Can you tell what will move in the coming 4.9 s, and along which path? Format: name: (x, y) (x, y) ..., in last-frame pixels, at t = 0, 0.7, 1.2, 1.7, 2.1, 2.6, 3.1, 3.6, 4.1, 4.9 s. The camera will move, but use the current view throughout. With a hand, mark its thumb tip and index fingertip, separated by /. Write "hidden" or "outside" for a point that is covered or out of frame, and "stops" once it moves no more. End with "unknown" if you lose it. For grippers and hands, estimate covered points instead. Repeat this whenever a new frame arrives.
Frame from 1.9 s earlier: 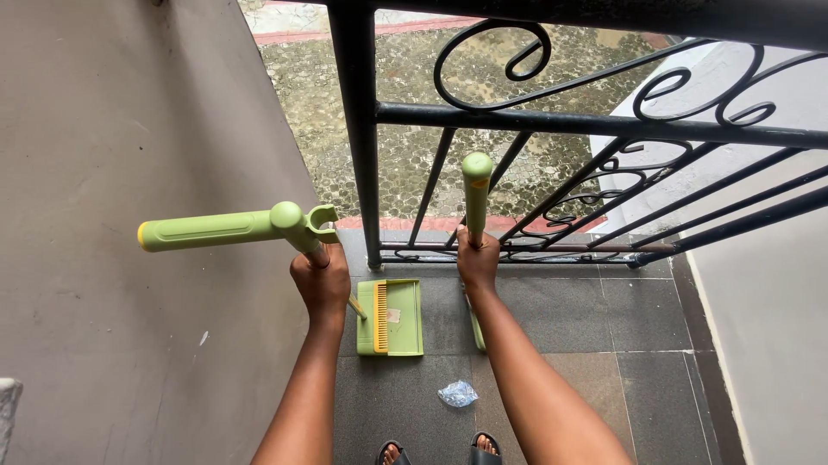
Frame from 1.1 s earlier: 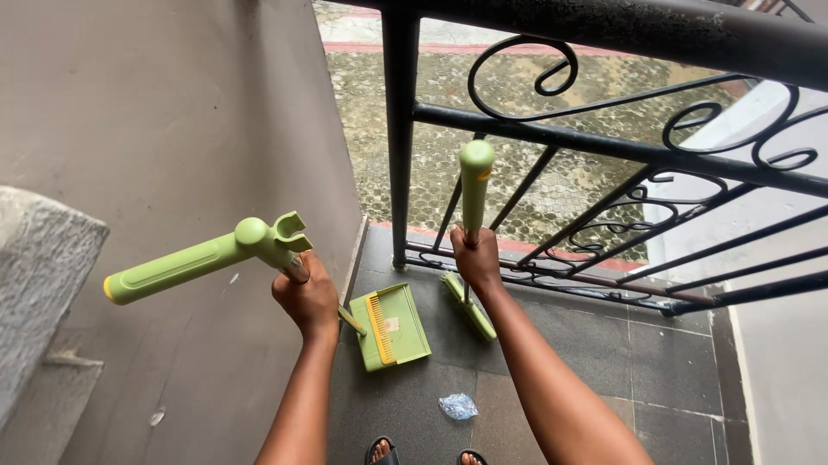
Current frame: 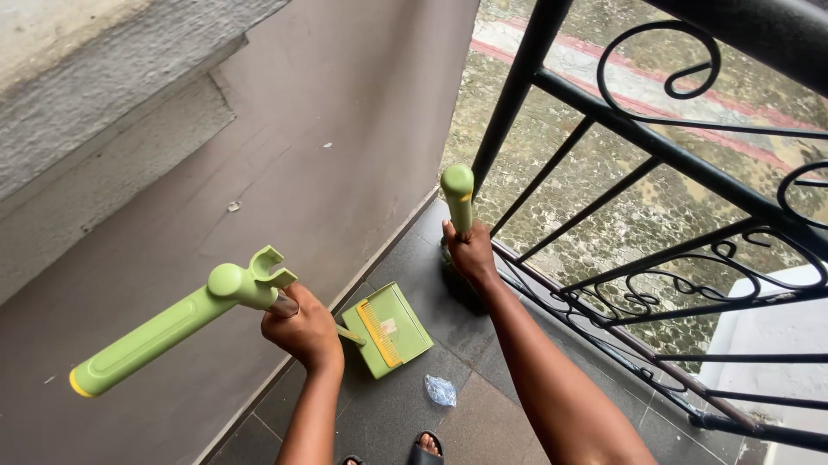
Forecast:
green long-handled dustpan: (384, 331) (348, 356) (342, 377) (362, 391) (360, 414) (337, 434) (330, 434) (338, 426) (336, 421) outside
green long-handled broom: (462, 226) (450, 242) (441, 215) (409, 243) (413, 259) (401, 234) (377, 254) (377, 247) (358, 279) (363, 274)
left hand: (289, 282)/(305, 315) (279, 291)/(295, 325) (262, 320)/(277, 351) (228, 386)/(253, 396) (234, 405)/(261, 415) (194, 434)/(230, 444) (210, 422)/(240, 436) (217, 422)/(251, 439) (225, 405)/(256, 425) outside
right hand: (445, 222)/(455, 244) (418, 239)/(426, 266) (412, 206)/(424, 240) (388, 246)/(411, 269) (383, 264)/(401, 292) (380, 228)/(402, 261) (348, 258)/(369, 279) (352, 249)/(375, 280) (332, 286)/(357, 306) (346, 274)/(372, 297)

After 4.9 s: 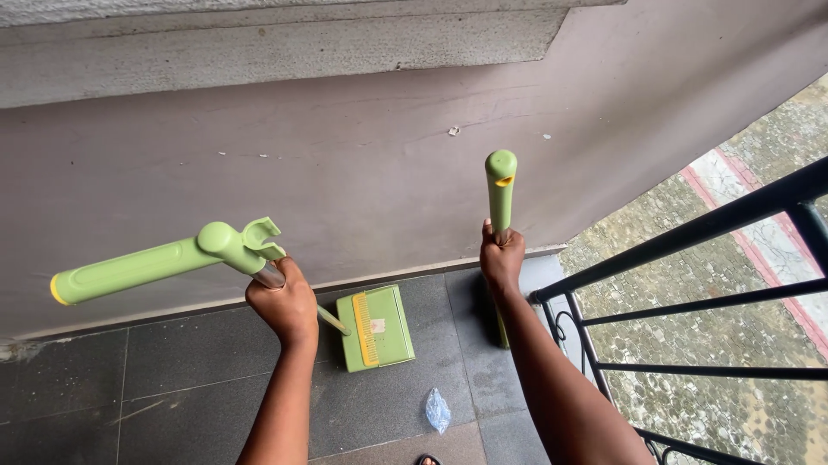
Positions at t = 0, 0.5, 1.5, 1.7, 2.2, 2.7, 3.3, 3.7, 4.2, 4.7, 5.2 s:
green long-handled dustpan: (373, 329) (337, 328) (334, 341) (330, 352) (336, 387) (362, 390) (375, 413) (375, 409) (370, 422) outside outside
green long-handled broom: (501, 229) (468, 220) (451, 244) (474, 256) (496, 300) (455, 295) (524, 310) (480, 322) (520, 330) (523, 366) (484, 367)
crumpled blue-white plastic wrapper: (437, 411) (437, 411) (437, 411) (437, 411) (437, 411) (437, 411) (437, 411) (437, 411) (437, 411) (437, 411) (419, 406)
left hand: (281, 255)/(295, 272) (262, 250)/(275, 280) (255, 275)/(264, 299) (255, 275)/(266, 300) (257, 306)/(271, 327) (272, 313)/(282, 337) (249, 329)/(267, 348) (246, 332)/(264, 346) (242, 340)/(259, 362) (258, 400)/(272, 422) (279, 400)/(291, 435)
right hand: (487, 220)/(493, 250) (436, 214)/(439, 244) (425, 233)/(426, 264) (440, 244)/(439, 280) (480, 290)/(486, 323) (427, 286)/(440, 316) (501, 296)/(505, 330) (457, 312)/(464, 341) (478, 312)/(486, 350) (502, 357)/(514, 391) (457, 360)/(471, 391)

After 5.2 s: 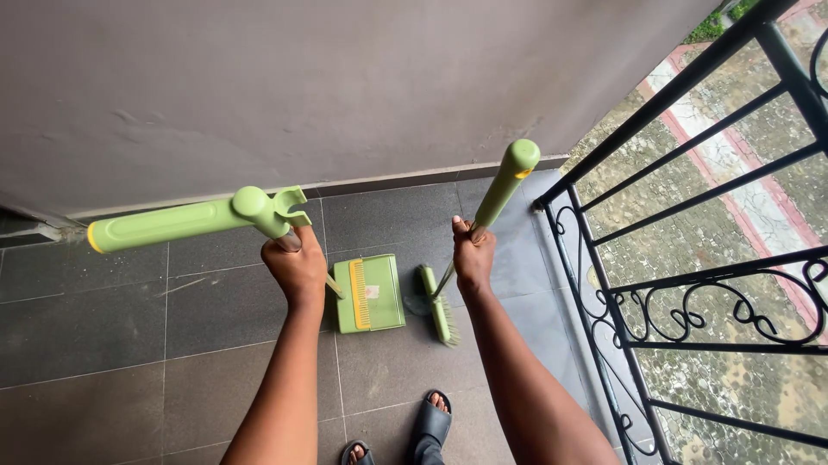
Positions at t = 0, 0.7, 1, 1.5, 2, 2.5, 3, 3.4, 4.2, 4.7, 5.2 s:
green long-handled dustpan: (366, 294) (342, 308) (336, 300) (343, 298) (349, 293) (344, 295) (388, 286) (422, 294) (486, 346) (517, 324) (546, 297)
green long-handled broom: (480, 226) (493, 229) (455, 241) (467, 204) (439, 240) (425, 219) (545, 206) (611, 269) outside outside (650, 440)
left hand: (302, 217)/(311, 248) (297, 228)/(299, 262) (294, 231)/(300, 253) (268, 234)/(278, 260) (274, 235)/(275, 265) (289, 229)/(294, 250) (375, 172)/(368, 196) (441, 177)/(425, 200) (535, 235)/(515, 251) (571, 224)/(550, 239) (583, 219)/(560, 229)
right hand: (457, 220)/(467, 246) (470, 214)/(470, 248) (434, 235)/(440, 260) (434, 198)/(435, 230) (433, 237)/(439, 256) (399, 217)/(407, 244) (517, 194)/(508, 221) (589, 249)/(574, 275) (684, 443)/(645, 455) outside (640, 413)/(616, 425)

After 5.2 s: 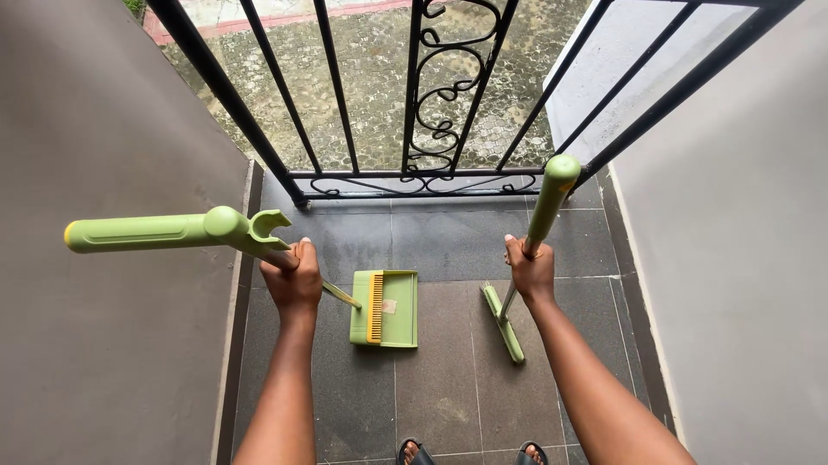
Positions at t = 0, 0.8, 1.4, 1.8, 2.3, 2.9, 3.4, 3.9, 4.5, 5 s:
green long-handled dustpan: (383, 309) (371, 313) (377, 317) (372, 324) (377, 327) (409, 342) (476, 329) (495, 313) (508, 307) (526, 310)
green long-handled broom: (533, 242) (516, 216) (474, 238) (509, 230) (467, 251) (531, 253) (576, 258) (628, 230) (604, 246) (661, 229)
left hand: (305, 241)/(309, 270) (314, 246)/(314, 273) (296, 257)/(304, 285) (287, 260)/(294, 289) (276, 265)/(285, 293) (304, 268)/(320, 293) (384, 260)/(396, 288) (421, 242)/(427, 273) (426, 238)/(436, 268) (456, 238)/(462, 269)
right hand: (509, 238)/(515, 264) (491, 209)/(483, 238) (452, 234)/(462, 260) (479, 217)/(481, 253) (446, 246)/(453, 273) (512, 236)/(515, 273) (553, 249)/(560, 276) (600, 213)/(592, 248) (585, 231)/(584, 257) (633, 213)/(625, 248)

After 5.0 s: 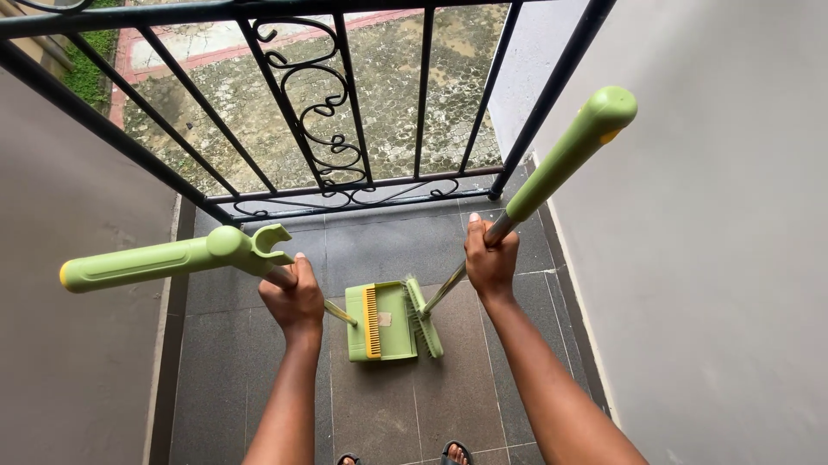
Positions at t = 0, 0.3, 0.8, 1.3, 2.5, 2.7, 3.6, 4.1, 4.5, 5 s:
green long-handled dustpan: (379, 322) (410, 333) (432, 348) (405, 345) (403, 343) (419, 345) (508, 347) (504, 339) stops
green long-handled broom: (501, 229) (523, 238) (518, 254) (559, 238) (510, 262) (495, 258) (620, 254) (624, 243) (629, 245) (621, 238)
left hand: (301, 257)/(306, 287) (326, 273)/(334, 302) (353, 284)/(361, 313) (339, 285)/(343, 316) (354, 277)/(358, 309) (349, 283)/(352, 313) (425, 291)/(430, 324) (426, 286)/(436, 320) (438, 282)/(446, 315) (432, 286)/(441, 317)
right hand: (474, 215)/(471, 250) (504, 223)/(509, 257) (495, 247)/(503, 274) (535, 228)/(530, 263) (493, 247)/(494, 277) (474, 248)/(480, 275) (602, 246)/(610, 275) (593, 237)/(596, 268) (611, 231)/(620, 262) (591, 232)/(593, 261)

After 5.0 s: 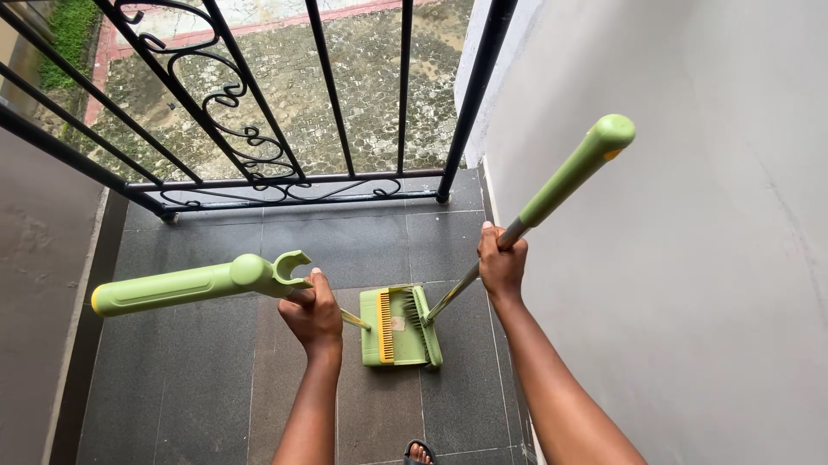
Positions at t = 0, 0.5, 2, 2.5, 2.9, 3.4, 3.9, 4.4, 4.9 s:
green long-handled dustpan: (392, 325) (400, 327) (330, 336) (310, 348) (280, 342) (262, 343) (245, 345) (253, 344) (256, 344)
green long-handled broom: (514, 232) (538, 238) (467, 251) (460, 260) (411, 253) (440, 240) (391, 251) (389, 230) (372, 255)
left hand: (316, 272)/(321, 303) (333, 270)/(338, 301) (258, 274)/(258, 308) (214, 284)/(221, 315) (212, 276)/(218, 307) (168, 281)/(182, 312) (166, 276)/(173, 306) (178, 280)/(183, 307) (155, 286)/(164, 315)
right hand: (487, 225)/(486, 254) (519, 228)/(523, 256) (438, 243)/(436, 270) (443, 252)/(452, 281) (383, 247)/(383, 270) (411, 234)/(408, 265) (375, 242)/(375, 265) (361, 222)/(358, 256) (356, 249)/(363, 276)

